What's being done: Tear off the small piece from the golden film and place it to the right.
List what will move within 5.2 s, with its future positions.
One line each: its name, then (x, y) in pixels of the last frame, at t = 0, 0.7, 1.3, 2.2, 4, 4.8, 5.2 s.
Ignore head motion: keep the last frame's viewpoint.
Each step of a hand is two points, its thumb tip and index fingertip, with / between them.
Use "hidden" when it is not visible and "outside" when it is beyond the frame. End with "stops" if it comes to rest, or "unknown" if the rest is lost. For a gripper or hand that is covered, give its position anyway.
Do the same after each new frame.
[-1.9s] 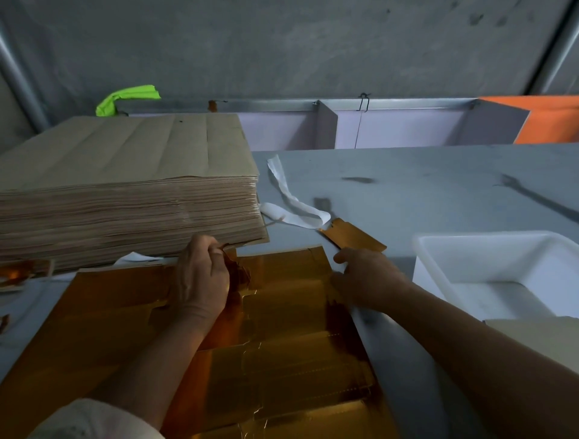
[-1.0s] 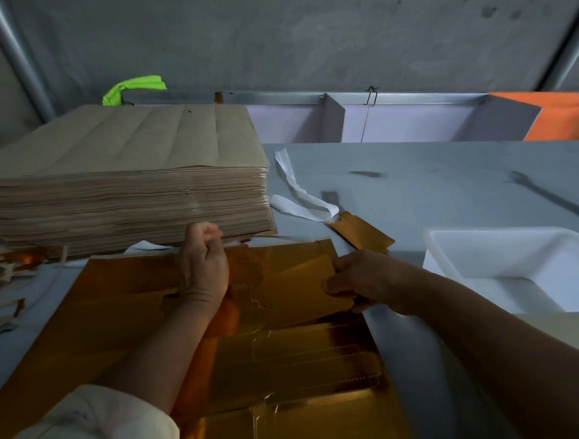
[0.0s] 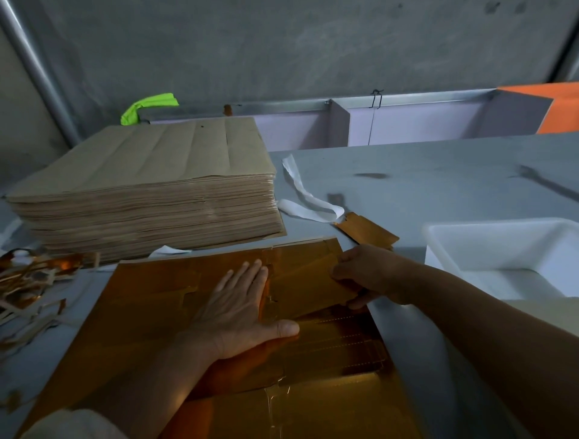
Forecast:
small golden die-cut piece: (312, 286) (326, 279) (328, 276) (326, 278) (361, 231) (368, 238) (368, 238)
left hand: (296, 329)/(267, 262) (296, 331)/(266, 262) (295, 330)/(267, 263) (273, 287)/(277, 273) (272, 285)/(275, 268) (251, 273)/(255, 290) (266, 280)/(254, 279)
right hand: (331, 274)/(332, 275) (342, 255)/(346, 263) (342, 248)/(346, 254) (343, 253)/(345, 261) (373, 237)/(383, 232) (324, 283)/(346, 300) (335, 311)/(346, 317)

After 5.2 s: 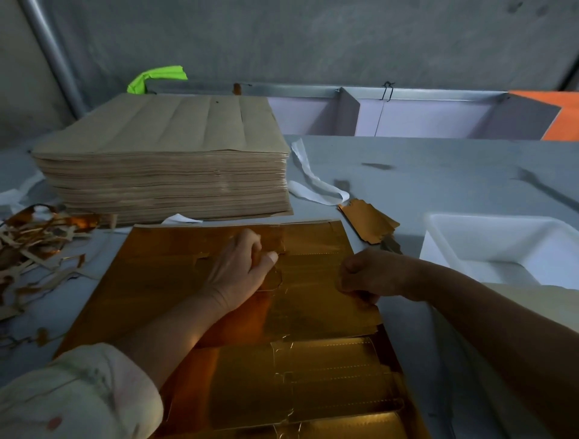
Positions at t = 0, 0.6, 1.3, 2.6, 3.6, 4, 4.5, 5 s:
small golden die-cut piece: (327, 306) (330, 307) (336, 305) (375, 208) (370, 220) stops
left hand: (275, 251)/(263, 250) (293, 356)/(284, 272) (295, 356)/(285, 271) (295, 307)/(272, 252) (290, 294)/(273, 254) (289, 294)/(272, 255) (291, 294)/(273, 255) (295, 297)/(273, 250)
right hand: (336, 284)/(346, 289) (335, 283)/(347, 292) (344, 281)/(352, 288) (400, 213)/(400, 193) (322, 309)/(314, 312) (321, 335)/(322, 337) (318, 340)/(326, 341) (321, 342)/(323, 341)

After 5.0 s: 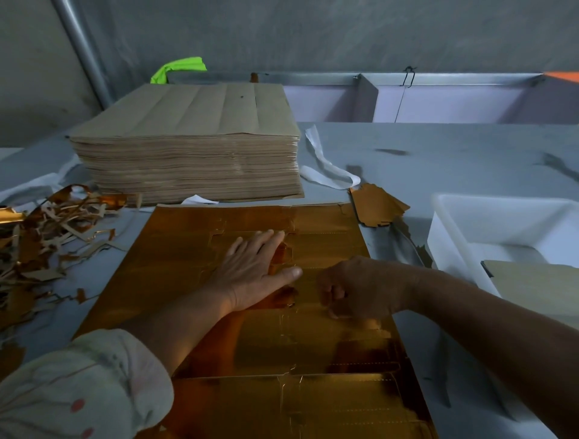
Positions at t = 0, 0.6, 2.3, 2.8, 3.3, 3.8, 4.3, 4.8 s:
small golden die-cut piece: (340, 339) (348, 337) (336, 282) (362, 292) (353, 282) (343, 249) (357, 219) (376, 198)
left hand: (301, 270)/(282, 229) (312, 386)/(307, 281) unknown
right hand: (323, 309)/(324, 307) (323, 309)/(331, 310) (337, 257)/(337, 259) (355, 263)/(358, 260) (352, 259)/(353, 258) (350, 231)/(353, 235) (386, 214)/(378, 211) (395, 183)/(387, 176)

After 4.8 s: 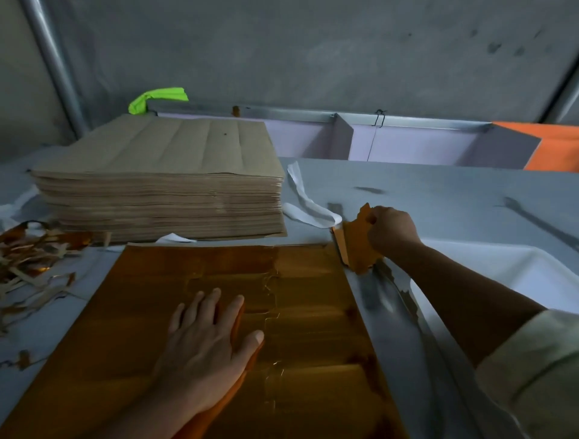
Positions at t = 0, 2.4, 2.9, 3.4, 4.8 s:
small golden die-cut piece: (360, 241) (370, 247) stops
small golden die-cut piece: hidden outside outside hidden (338, 273)
right hand: (378, 226)/(370, 218) outside outside unknown

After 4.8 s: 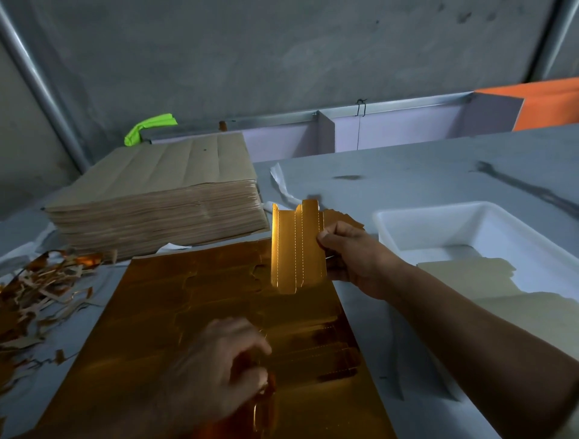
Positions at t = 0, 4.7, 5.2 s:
small golden die-cut piece: (297, 247) (341, 228) (341, 228)
left hand: (280, 373)/(282, 356) (214, 281)/(202, 257) (250, 269)/(231, 254)
right hand: (317, 231)/(315, 240) (295, 343)/(284, 336) (300, 286)/(296, 289)

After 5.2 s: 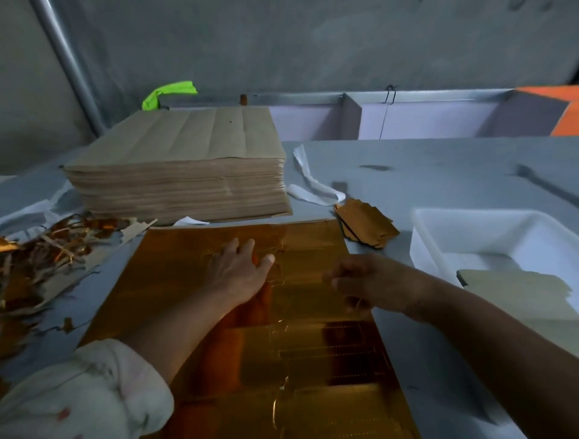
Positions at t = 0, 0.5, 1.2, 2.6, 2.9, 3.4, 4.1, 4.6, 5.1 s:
thin golden edge strip: hidden hidden (297, 221) (291, 215) (290, 216) (306, 218) (299, 229) (313, 244) (294, 275)
left hand: (272, 255)/(251, 236) (262, 235)/(249, 220) (260, 239)/(251, 221) (261, 240)/(252, 223) (261, 240)/(252, 223) (262, 241)/(251, 222) (256, 288)/(252, 260) (259, 290)/(254, 261) (261, 291)/(254, 262)
right hand: (329, 281)/(324, 284) (332, 283)/(323, 288) (278, 233)/(284, 232) (299, 219)/(297, 224) (304, 220)/(298, 224) (310, 219)/(305, 221) (308, 234)/(301, 239) (320, 239)/(318, 245) (277, 328)/(276, 317)

